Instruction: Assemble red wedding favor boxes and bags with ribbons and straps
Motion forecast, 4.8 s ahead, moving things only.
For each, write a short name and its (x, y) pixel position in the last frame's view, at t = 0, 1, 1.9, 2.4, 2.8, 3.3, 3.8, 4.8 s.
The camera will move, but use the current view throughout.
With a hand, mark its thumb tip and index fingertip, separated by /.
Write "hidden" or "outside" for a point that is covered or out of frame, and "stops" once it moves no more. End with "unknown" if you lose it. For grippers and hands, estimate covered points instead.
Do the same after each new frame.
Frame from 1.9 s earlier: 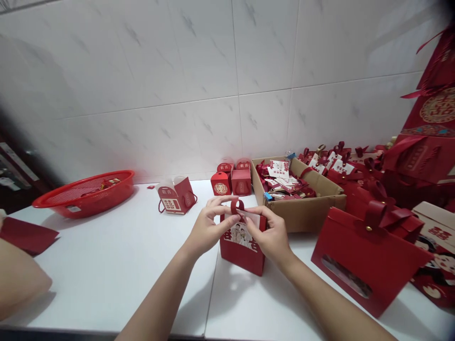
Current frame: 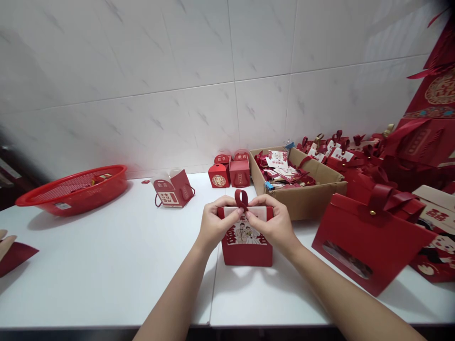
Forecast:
red favor bag with couple card and strap: (247, 239) (246, 239) (245, 240) (246, 240) (247, 239) (248, 239) (248, 237) (293, 252)
left hand: (244, 209)/(244, 209) (244, 207)/(240, 213) (247, 217)/(241, 215) (248, 210)/(238, 218) (241, 207)/(238, 212) (236, 209)/(230, 197) (239, 207)/(233, 201) (280, 271)/(285, 234)
right hand: (247, 213)/(250, 208) (245, 214)/(251, 209) (245, 217)/(252, 210) (246, 217)/(252, 209) (244, 216)/(250, 205) (245, 211)/(250, 218) (255, 243)/(257, 216) (307, 281)/(309, 238)

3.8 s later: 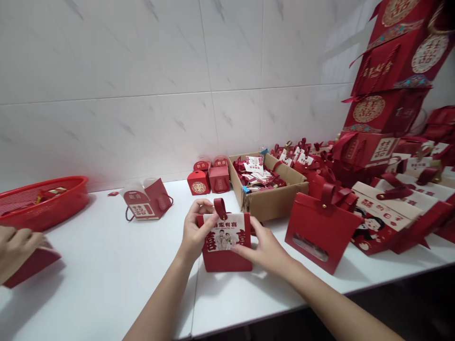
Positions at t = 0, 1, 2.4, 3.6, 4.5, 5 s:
red favor bag with couple card and strap: (227, 242) (268, 250) (309, 224) stops
red favor bag with window: (320, 232) (320, 232) outside (223, 240) (226, 238) (224, 243)
dark red handle strap: (327, 194) (327, 194) outside (219, 198) (222, 195) (219, 199)
left hand: (218, 214)/(212, 209) (258, 269)/(261, 235) (283, 223)/(278, 216) (209, 211)/(207, 200) (215, 212)/(220, 204) (211, 215)/(218, 212)
right hand: (234, 247)/(236, 220) (280, 274)/(281, 236) (449, 302)/(447, 273) (226, 211)/(225, 203) (225, 214)/(221, 214) (225, 216)/(221, 220)

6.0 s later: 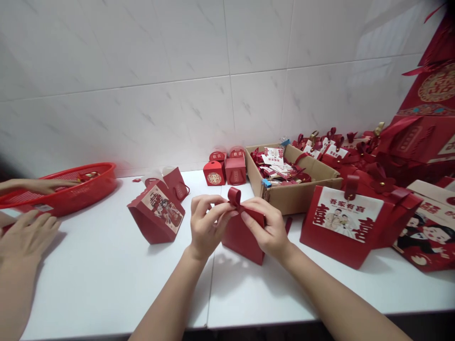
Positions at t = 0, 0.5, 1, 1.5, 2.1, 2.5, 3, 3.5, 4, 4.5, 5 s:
red favor bag with window: (243, 235) (243, 232) (242, 228) (242, 226) (242, 227) (244, 228) (235, 245) (240, 224) (242, 224) (228, 202) (215, 208)
dark red handle strap: (235, 197) (235, 199) (233, 201) (235, 200) (234, 203) (234, 200) (210, 191) (218, 201) hidden hidden hidden
left hand: (234, 208)/(233, 208) (234, 208)/(234, 208) (234, 209)/(235, 205) (234, 210)/(238, 207) (233, 209)/(237, 208) (233, 212)/(233, 211) (196, 190)/(195, 199) (208, 192)/(201, 194) (253, 224)/(242, 190) (241, 221)/(251, 198) (232, 216)/(249, 199)
right hand: (244, 215)/(237, 209) (248, 213)/(240, 206) (247, 213)/(238, 202) (248, 211)/(240, 203) (248, 211)/(239, 204) (249, 209)/(242, 204) (245, 215)/(239, 218) (251, 203)/(246, 197) (252, 199)/(243, 194) (247, 206)/(250, 201) (243, 203)/(242, 203)

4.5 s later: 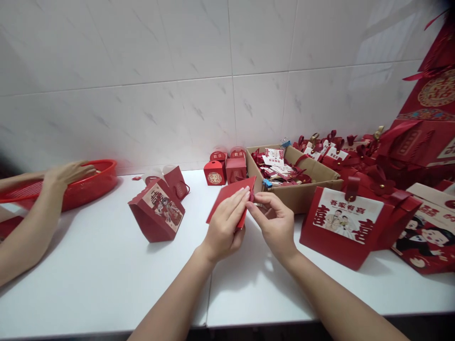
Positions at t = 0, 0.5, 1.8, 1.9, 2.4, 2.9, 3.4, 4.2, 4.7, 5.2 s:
red favor bag with window: (229, 201) (216, 207) (216, 197) (216, 197) (213, 206) (216, 206) (223, 224) (237, 234) stops
white wedding couple card: (274, 156) (274, 156) (274, 156) (274, 156) (274, 156) (274, 156) (274, 156) (274, 156) (274, 156) (260, 155)
left hand: (241, 220)/(252, 197) (232, 215)/(249, 198) (211, 201)/(207, 186) (210, 201)/(209, 190) (198, 198)/(201, 191) (198, 196)/(202, 195) (199, 193)/(193, 188) (231, 202)/(227, 201) (232, 206)/(228, 210) (231, 205)/(228, 209)
right hand: (248, 205)/(251, 200) (244, 203)/(242, 203) (243, 224)/(242, 228) (244, 224)/(244, 228) (247, 223)/(251, 227) (247, 215)/(249, 224) (257, 200)/(260, 198) (271, 202)/(257, 206) unknown

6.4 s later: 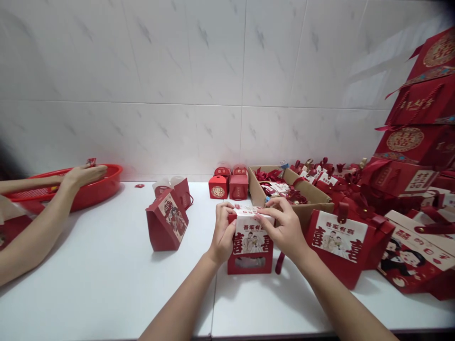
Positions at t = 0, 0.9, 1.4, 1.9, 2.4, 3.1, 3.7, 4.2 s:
red favor bag with window: (250, 245) (252, 244) (247, 245) (226, 280) (227, 279) (238, 260) (258, 242) (266, 245)
dark red handle strap: hidden hidden hidden (237, 227) (236, 229) (247, 211) (262, 203) (257, 199)
white wedding couple card: (249, 231) (253, 234) (247, 233) (213, 246) (216, 247) (229, 237) (258, 231) (269, 240)
left hand: (234, 220)/(236, 220) (249, 220)/(243, 219) (243, 218)/(236, 220) (214, 219)/(212, 224) (219, 223)/(215, 225) (228, 216)/(220, 221) (255, 219)/(246, 218) (260, 222)/(268, 213)
right hand: (258, 216)/(256, 214) (258, 218)/(261, 218) (261, 218)/(257, 216) (256, 237)/(247, 224) (248, 233)/(243, 234) (253, 218)/(254, 214) (268, 213)/(274, 210) (271, 213)/(276, 210)

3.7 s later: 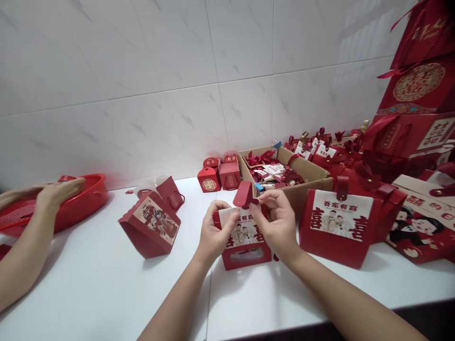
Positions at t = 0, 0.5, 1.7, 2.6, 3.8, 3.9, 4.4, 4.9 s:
dark red handle strap: (244, 194) (238, 191) (246, 194) (236, 205) (226, 208) (224, 210) (232, 207) (228, 204)
white wedding couple card: (242, 228) (252, 239) (249, 230) stops
left hand: (238, 213)/(230, 214) (244, 217)/(251, 206) (247, 217)/(238, 218) (249, 218)/(242, 213) (250, 220)/(239, 212) (250, 221)/(236, 211) (249, 221)/(235, 211) (247, 219)/(235, 207)
right hand: (251, 205)/(259, 201) (255, 205)/(262, 200) (260, 200)/(261, 192) (251, 207)/(249, 211) (251, 210)/(248, 213) (250, 213)/(248, 215) (250, 212)/(247, 211) (250, 212)/(248, 210)

